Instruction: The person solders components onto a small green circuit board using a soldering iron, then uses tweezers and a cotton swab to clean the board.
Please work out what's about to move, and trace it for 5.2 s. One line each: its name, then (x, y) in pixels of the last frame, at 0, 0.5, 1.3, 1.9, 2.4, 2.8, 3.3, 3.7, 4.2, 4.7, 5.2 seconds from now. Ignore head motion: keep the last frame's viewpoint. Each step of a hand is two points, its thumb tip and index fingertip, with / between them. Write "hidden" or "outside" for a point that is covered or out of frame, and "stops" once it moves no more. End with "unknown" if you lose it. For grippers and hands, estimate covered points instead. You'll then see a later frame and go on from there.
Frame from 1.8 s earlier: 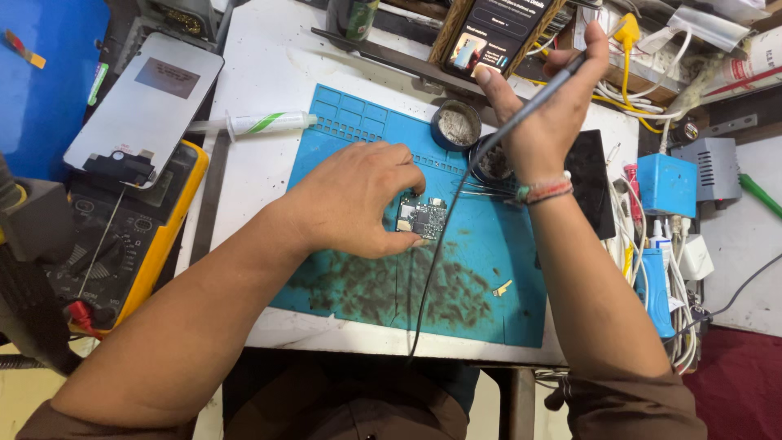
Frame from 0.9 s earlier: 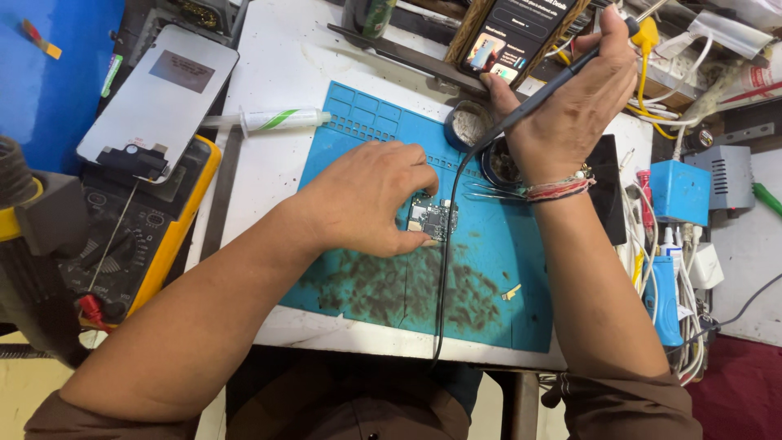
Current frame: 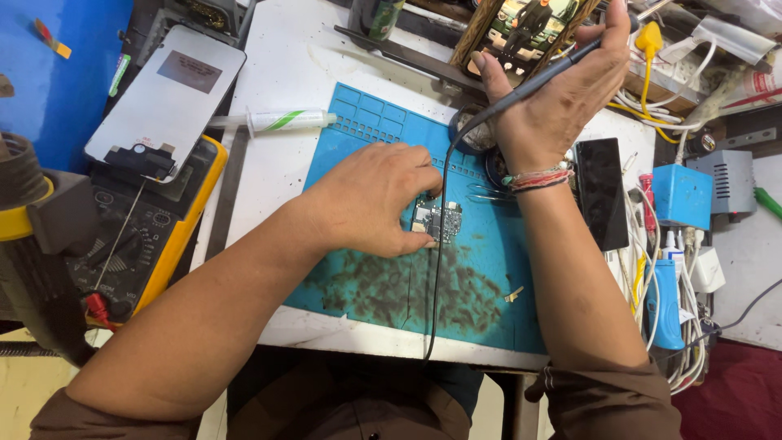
soldering iron with grey handle: (565, 64) (593, 88) (559, 67) (555, 96) (536, 200) (560, 264) (541, 270) stops
right hand: (487, 73)/(619, 14) (535, 67)/(630, 31) (519, 46)/outside (499, 90)/(558, 51) (516, 167)/(520, 132) (522, 231)/(522, 219) (491, 248)/(496, 239) (490, 257)/(497, 251) (490, 263)/(498, 257) stops

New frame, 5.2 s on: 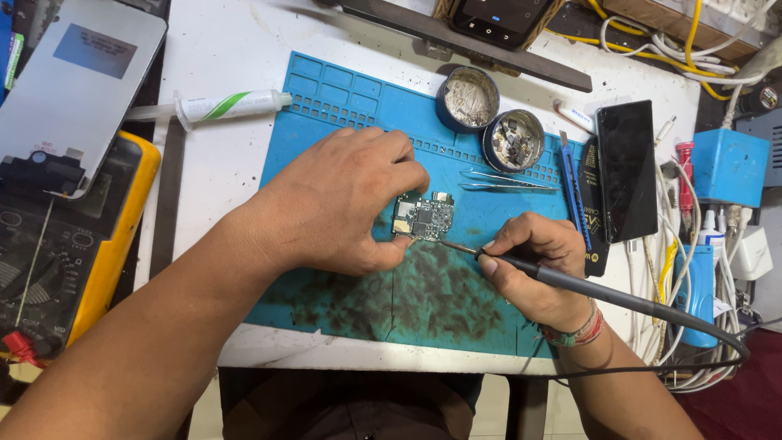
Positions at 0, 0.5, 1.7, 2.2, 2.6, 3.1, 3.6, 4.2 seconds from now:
right hand: (488, 259)/(498, 258) (486, 259)/(497, 258) (488, 257)/(497, 254) (487, 254)/(496, 253) (486, 254)/(497, 252) (487, 254)/(497, 252) (486, 254)/(496, 252) (495, 240)/(502, 229)

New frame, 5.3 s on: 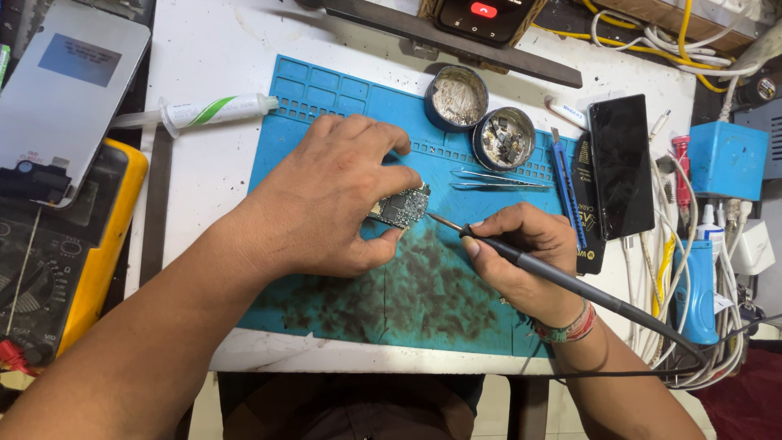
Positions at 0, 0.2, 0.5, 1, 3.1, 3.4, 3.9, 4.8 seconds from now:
soldering iron with grey handle: (532, 264) (532, 263) (533, 261) (533, 261) (537, 260) (538, 264) (534, 270) (475, 263)
right hand: (469, 244)/(479, 236) (468, 244)/(479, 234) (470, 244)/(479, 233) (469, 243)/(479, 233) (476, 239)/(483, 225) (477, 241)/(485, 232) (470, 254)/(479, 247) (441, 233)/(443, 210)

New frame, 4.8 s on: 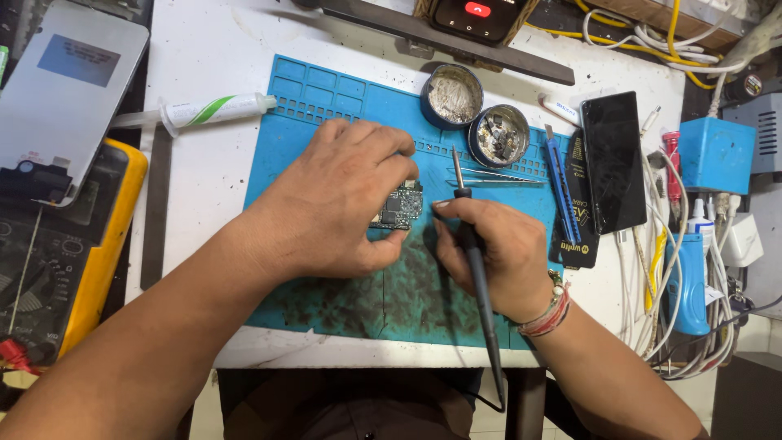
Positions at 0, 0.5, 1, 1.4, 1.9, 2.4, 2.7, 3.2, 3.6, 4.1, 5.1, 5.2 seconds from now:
soldering iron with grey handle: (474, 257) (456, 259) (613, 207) (553, 243) (533, 254) (531, 255) (531, 256) (530, 255) (529, 254) (529, 254) (591, 220) (585, 214)
left hand: (398, 236)/(406, 179) (400, 235)/(402, 182) (385, 236)/(397, 173) (387, 244)/(393, 188) (385, 244)/(392, 187) unknown
right hand: (440, 229)/(442, 205) (433, 231)/(436, 212) (588, 157)/(615, 154) (511, 213)/(510, 197) (475, 237)/(484, 233) (470, 241)/(481, 236) (470, 242)/(481, 236) (468, 240)/(480, 236) (468, 239)/(481, 235) (469, 238)/(481, 233) (545, 176)/(557, 175) (540, 172)/(550, 171)

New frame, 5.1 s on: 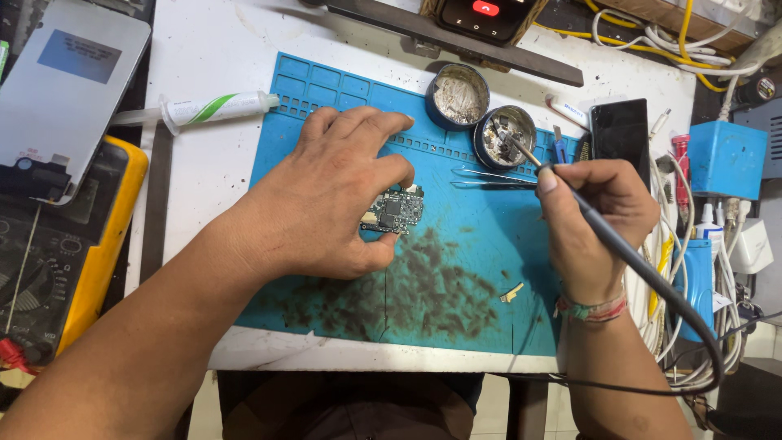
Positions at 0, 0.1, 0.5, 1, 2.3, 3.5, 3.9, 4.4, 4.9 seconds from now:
soldering iron with grey handle: (594, 220) (588, 214) (575, 206) (544, 254) (543, 255) (526, 272) (523, 271) (530, 265) (532, 268)
small green circuit board: (392, 210) (393, 210) (394, 212) (389, 222) (399, 224) (394, 235) (393, 228) (400, 235) (407, 220)
left hand: (390, 242)/(395, 189) (389, 242)/(395, 189) (392, 245)/(397, 193) (392, 254)/(397, 191) (406, 273)/(368, 203) (388, 268)/(387, 216) (379, 270)/(372, 201) (380, 264)/(397, 214) (372, 230)/(398, 193)
right hand: (547, 176)/(560, 175) (542, 172)/(552, 171) (521, 165)/(533, 158) (484, 237)/(495, 232) (486, 243)/(497, 239) (466, 266)/(481, 259) (464, 266)/(477, 259) (471, 259)/(484, 253) (473, 260)/(486, 255)

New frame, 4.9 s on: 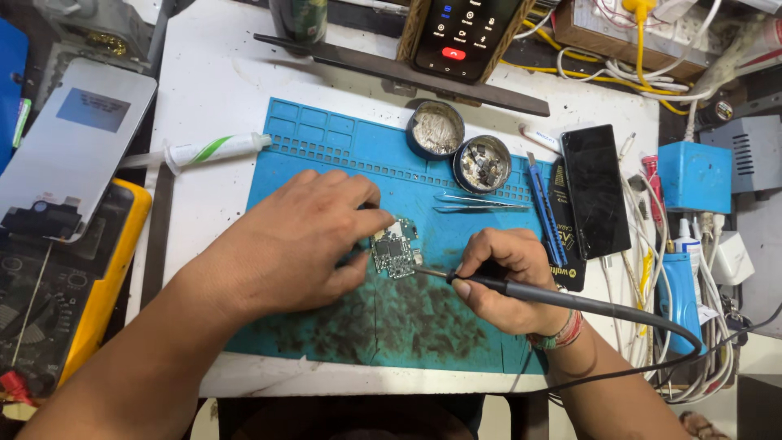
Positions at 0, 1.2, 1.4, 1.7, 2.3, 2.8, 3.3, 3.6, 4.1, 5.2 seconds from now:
left hand: (363, 259)/(385, 223) (378, 288)/(393, 222) stops

